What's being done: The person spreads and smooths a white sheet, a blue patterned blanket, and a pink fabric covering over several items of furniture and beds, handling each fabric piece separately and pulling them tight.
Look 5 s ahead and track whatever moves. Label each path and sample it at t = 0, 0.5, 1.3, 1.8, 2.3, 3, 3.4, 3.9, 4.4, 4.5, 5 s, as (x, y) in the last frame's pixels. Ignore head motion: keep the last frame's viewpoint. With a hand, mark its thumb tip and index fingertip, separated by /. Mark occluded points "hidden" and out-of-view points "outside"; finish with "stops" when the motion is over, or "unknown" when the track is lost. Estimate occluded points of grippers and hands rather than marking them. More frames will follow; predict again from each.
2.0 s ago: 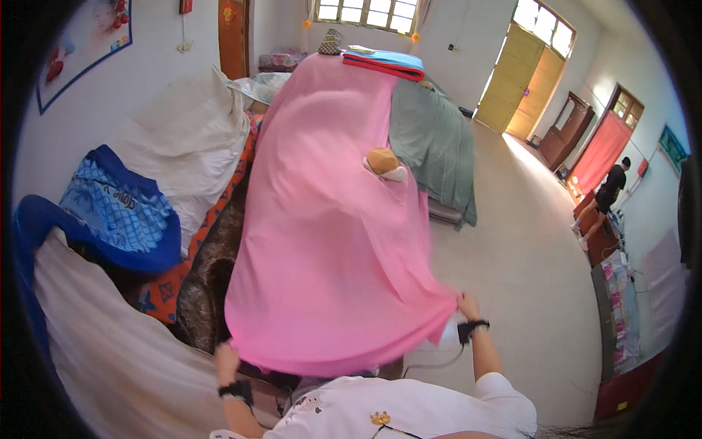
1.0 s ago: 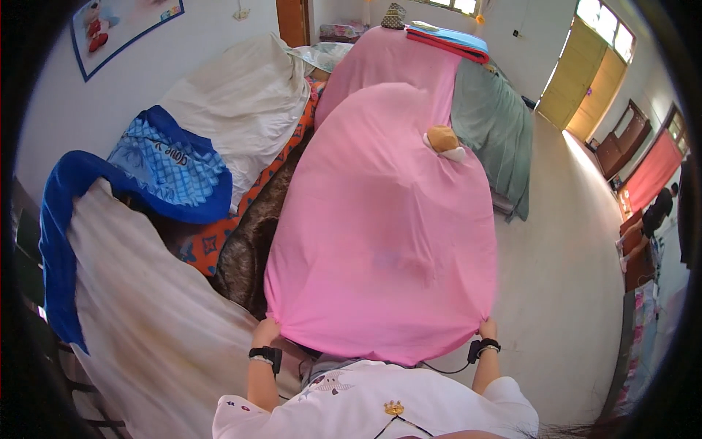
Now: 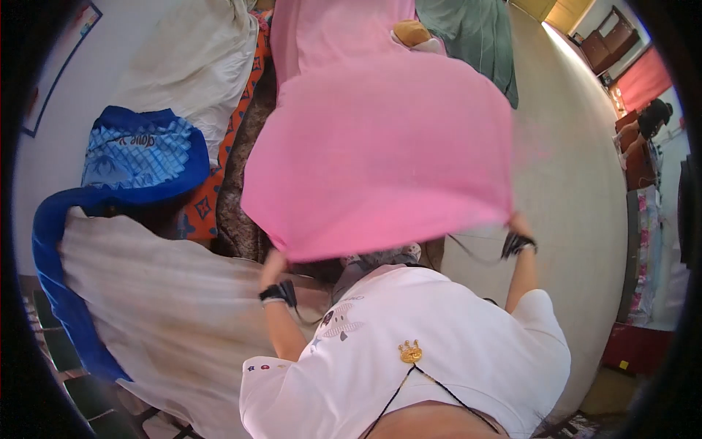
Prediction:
pink fabric sheet: (378, 137) (365, 144) (372, 123) (369, 111) (385, 108) (373, 104) (366, 90) (363, 119) (341, 85) (336, 69) (345, 102)
left hand: (277, 253)/(277, 254) (284, 261)/(282, 263) (289, 267)/(285, 269) (296, 252)/(293, 256) (283, 258)/(281, 259) (266, 208)/(265, 213) (207, 184)/(211, 185) (287, 266)/(286, 268) (242, 186)/(245, 190) (216, 175)/(221, 183) (304, 268)/(306, 268)
right hand: (512, 214)/(512, 218) (488, 218)/(487, 220) (496, 247)/(496, 248) (471, 227)/(469, 229) (491, 227)/(489, 226) (490, 196)/(492, 198) (552, 128)/(545, 134) (480, 234)/(485, 233) (500, 141)/(500, 140) (528, 123)/(526, 120) (474, 231)/(479, 230)

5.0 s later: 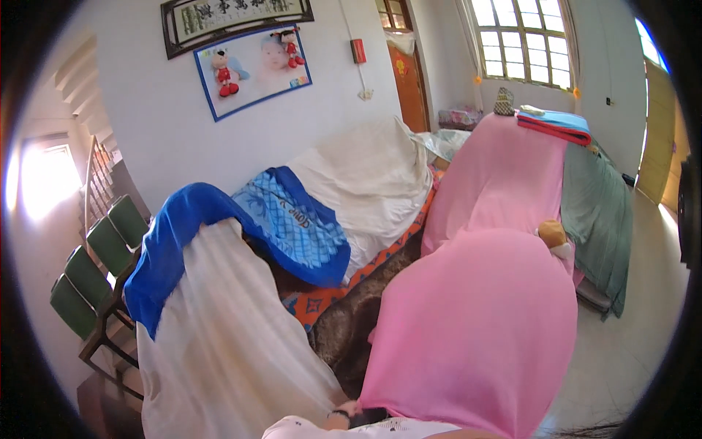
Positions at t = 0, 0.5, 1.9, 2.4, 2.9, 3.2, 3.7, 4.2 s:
pink fabric sheet: (483, 285) (496, 280) (480, 299) (486, 304) (491, 318) (489, 316) (516, 329) (525, 305)
left hand: (366, 403)/(368, 403) (376, 347)/(378, 353) (366, 411)/(365, 415) (370, 409)/(370, 414) (359, 399)/(358, 402) (353, 397)/(354, 400) (461, 422)/(458, 424) (481, 420)/(478, 423)
right hand: (531, 434)/(535, 434) (556, 383)/(558, 382) (519, 438)/(521, 438) outside outside outside unknown

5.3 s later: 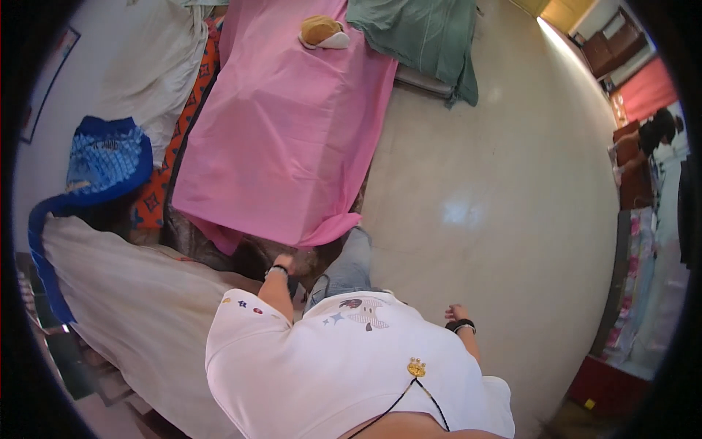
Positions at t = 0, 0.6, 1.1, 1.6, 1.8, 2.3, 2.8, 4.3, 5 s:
pink fabric sheet: (287, 126) (289, 135) (280, 136) (274, 139) (264, 133) (259, 117) (265, 115) (256, 137) (249, 143)
left hand: (303, 259)/(302, 261) (301, 238)/(298, 244) (316, 257)/(322, 258) (301, 220)/(305, 220) (289, 207)/(292, 208) (276, 186)/(279, 191) (300, 223)/(307, 225) (247, 208)/(259, 201) (193, 218)/(200, 209)
right hand: (454, 308)/(451, 310) (434, 183)/(433, 185) (466, 194)/(467, 197) (399, 190)/(396, 185) (350, 218)/(339, 206) (311, 199)/(308, 193) (343, 192)/(346, 191) (291, 241)/(292, 243) (424, 200)/(410, 196)

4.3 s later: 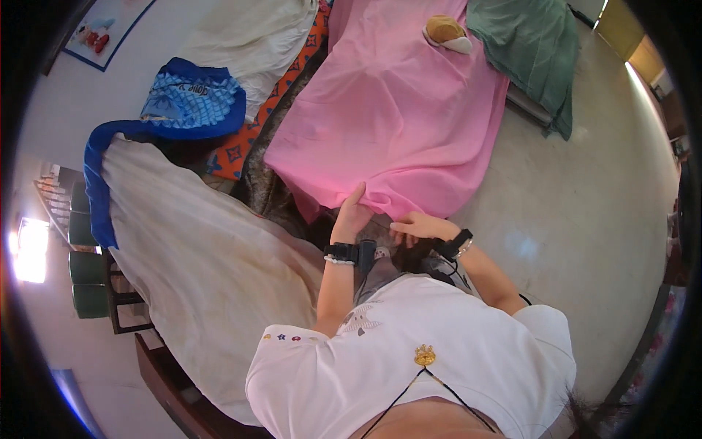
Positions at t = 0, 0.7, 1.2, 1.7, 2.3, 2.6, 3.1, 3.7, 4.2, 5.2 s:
pink fabric sheet: (384, 115) (369, 119) (381, 134) (406, 149) (390, 135) (397, 133) (395, 142) (390, 148) (395, 136) (393, 142)
left hand: (361, 186)/(374, 181) (294, 182)/(303, 174) (313, 206)/(316, 208) (332, 227)/(325, 226) (326, 217)/(327, 211) (327, 212)/(319, 196) (314, 223)/(318, 214) (319, 249)/(313, 249) (306, 220)/(314, 220) (304, 245)/(300, 232)
right hand: (397, 229)/(394, 232) (519, 219)/(506, 211) (492, 250)/(495, 249) (512, 279)/(516, 283) (491, 281)/(502, 281) (509, 283)/(515, 281) (495, 273)/(497, 274) (482, 278)/(491, 284) (486, 278)/(493, 278) (486, 279)/(491, 274)

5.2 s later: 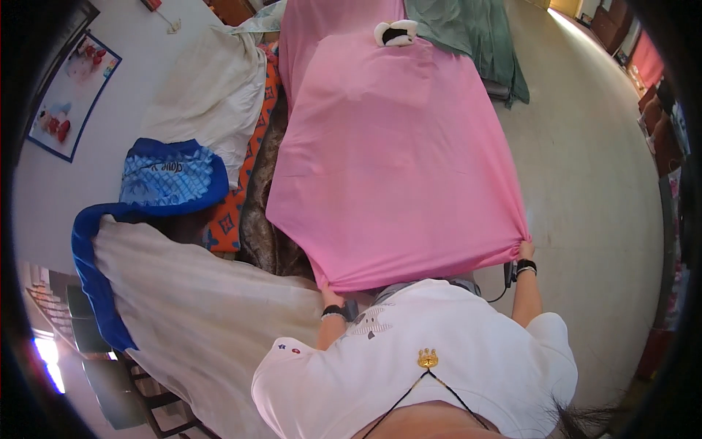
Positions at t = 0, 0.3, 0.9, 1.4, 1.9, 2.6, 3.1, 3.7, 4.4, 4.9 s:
pink fabric sheet: (389, 154) (387, 148) (388, 136) (394, 162) (387, 158) (378, 146) (394, 157) (407, 116) (399, 120) (406, 148)
left hand: (342, 285)/(333, 275) (301, 262)/(308, 257) (291, 219)/(294, 220) (334, 280)/(334, 282) (337, 253)/(336, 256) (289, 230)/(289, 226) (338, 279)/(337, 279) (255, 234)/(262, 224) (262, 220)/(265, 213) (331, 275)/(334, 275)
right hand: (520, 240)/(521, 235) (531, 215)/(527, 214) (522, 185)/(518, 187) (513, 243)/(516, 243) (500, 226)/(503, 223) (501, 174)/(505, 163) (520, 250)/(527, 251) (529, 155)/(522, 148) (538, 157)/(532, 151) (521, 245)/(519, 245)

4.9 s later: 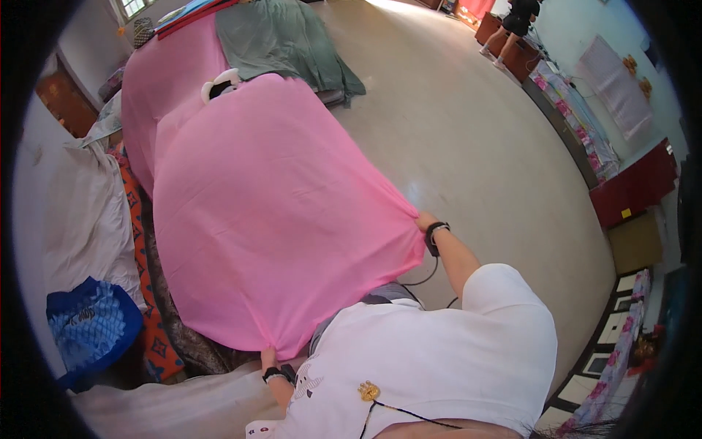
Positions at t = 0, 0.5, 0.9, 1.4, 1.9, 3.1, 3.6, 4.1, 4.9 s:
pink fabric sheet: (269, 198) (267, 210) (277, 228) (287, 251) (294, 239) (280, 250) (300, 252) (294, 242) (256, 233)
left hand: (272, 345)/(274, 343) (293, 343)/(294, 341) (285, 352)/(280, 351) (262, 343)/(262, 341) (268, 343)/(270, 344) (227, 327)/(228, 325) (276, 341)/(274, 340) (255, 323)/(254, 324) (247, 326)/(250, 323)
right hand: (418, 221)/(416, 222) (422, 224)/(422, 223) (419, 217)/(418, 215) (406, 215)/(407, 216) (397, 186)/(396, 188) (378, 164)/(380, 165) (422, 200)/(431, 197) (407, 221)/(412, 217) (395, 183)/(389, 181)

